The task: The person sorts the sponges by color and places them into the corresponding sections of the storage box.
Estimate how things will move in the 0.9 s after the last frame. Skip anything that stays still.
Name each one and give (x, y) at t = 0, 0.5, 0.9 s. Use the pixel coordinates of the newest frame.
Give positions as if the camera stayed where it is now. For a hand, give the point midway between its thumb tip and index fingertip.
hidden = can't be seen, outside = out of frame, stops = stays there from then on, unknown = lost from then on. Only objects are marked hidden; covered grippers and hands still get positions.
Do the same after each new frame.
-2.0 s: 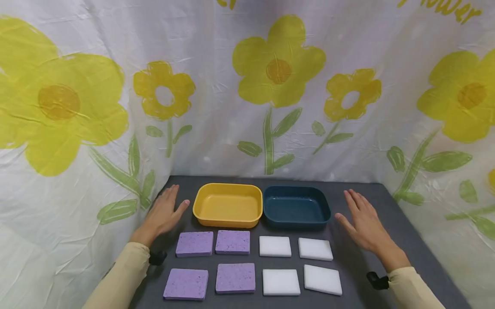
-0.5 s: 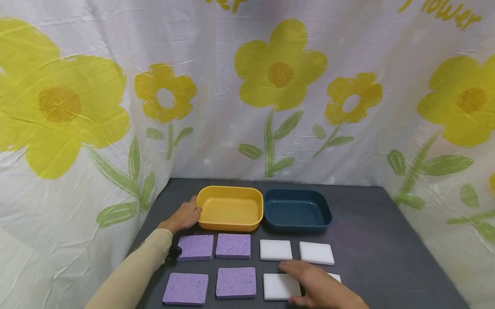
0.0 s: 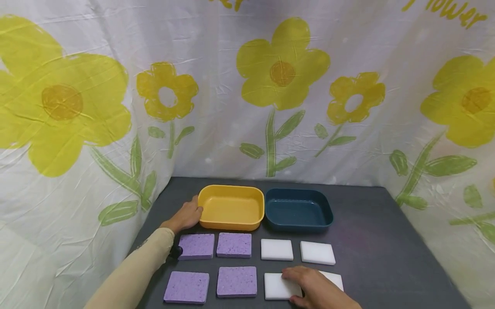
white sponge: (282, 286) (281, 273) (273, 232)
right hand: (280, 289) (281, 275) (273, 235)

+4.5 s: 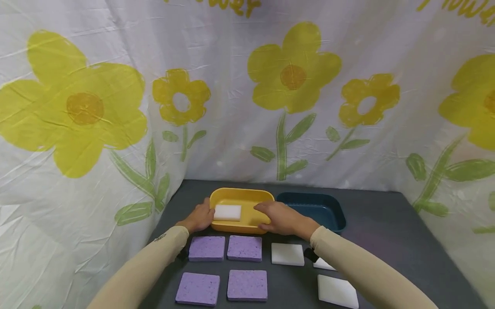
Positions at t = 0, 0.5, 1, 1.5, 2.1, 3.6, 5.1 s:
white sponge: (288, 254) (288, 254) (288, 254) (288, 254) (286, 254) (275, 228) (238, 198)
right hand: (252, 216) (266, 229) (275, 245) (283, 254) (285, 255) (275, 229) (238, 200)

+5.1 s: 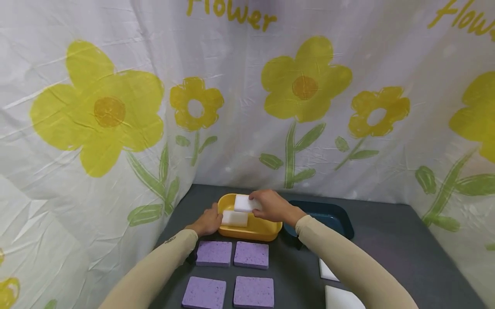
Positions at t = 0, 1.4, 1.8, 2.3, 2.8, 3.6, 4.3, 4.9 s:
white sponge: (247, 203) (234, 213) stops
right hand: (246, 205) (234, 214) (230, 215) (234, 215) (243, 216) (265, 226) (290, 243) (316, 270)

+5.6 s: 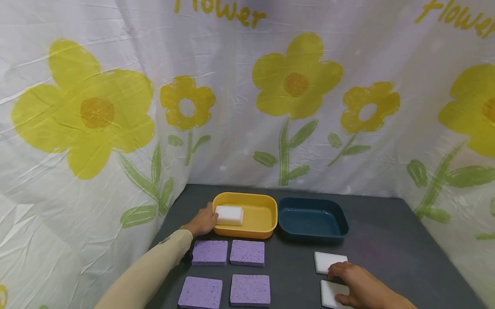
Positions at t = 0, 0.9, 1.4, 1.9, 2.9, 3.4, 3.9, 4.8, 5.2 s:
white sponge: (335, 294) (335, 294) (334, 294) (322, 261) (275, 214) (263, 208) (257, 212) (253, 218) (253, 218)
right hand: (326, 290) (327, 295) (325, 298) (313, 264) (270, 216) (258, 211) (250, 214) (247, 219) (247, 219)

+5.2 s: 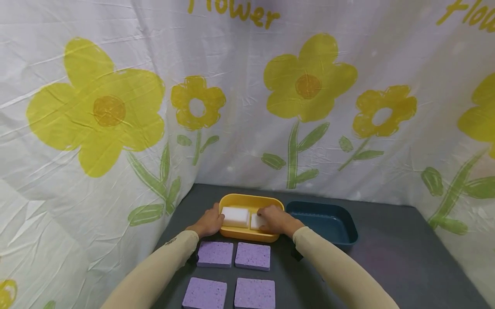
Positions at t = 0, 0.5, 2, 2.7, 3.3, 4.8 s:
white sponge: (338, 273) (338, 273) (338, 273) (338, 273) (341, 271) (332, 230)
right hand: (253, 221) (259, 216) (328, 247) (347, 271) (340, 275) (328, 234)

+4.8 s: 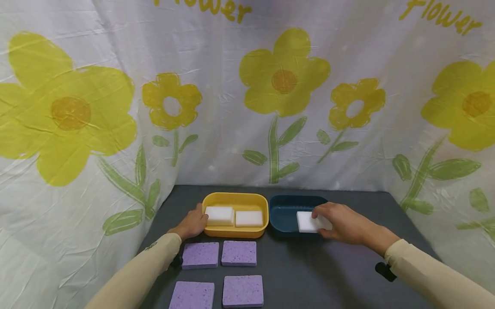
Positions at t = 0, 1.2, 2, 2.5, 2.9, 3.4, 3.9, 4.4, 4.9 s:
white sponge: (312, 221) (254, 203) (248, 214) stops
left hand: (201, 210) (201, 210) (201, 210) (201, 211) (201, 210) (201, 194) (238, 220) (258, 276) (253, 290)
right hand: (311, 225) (252, 207) (244, 213) (245, 216) (251, 209) (287, 197) (315, 198) (329, 201) (327, 202)

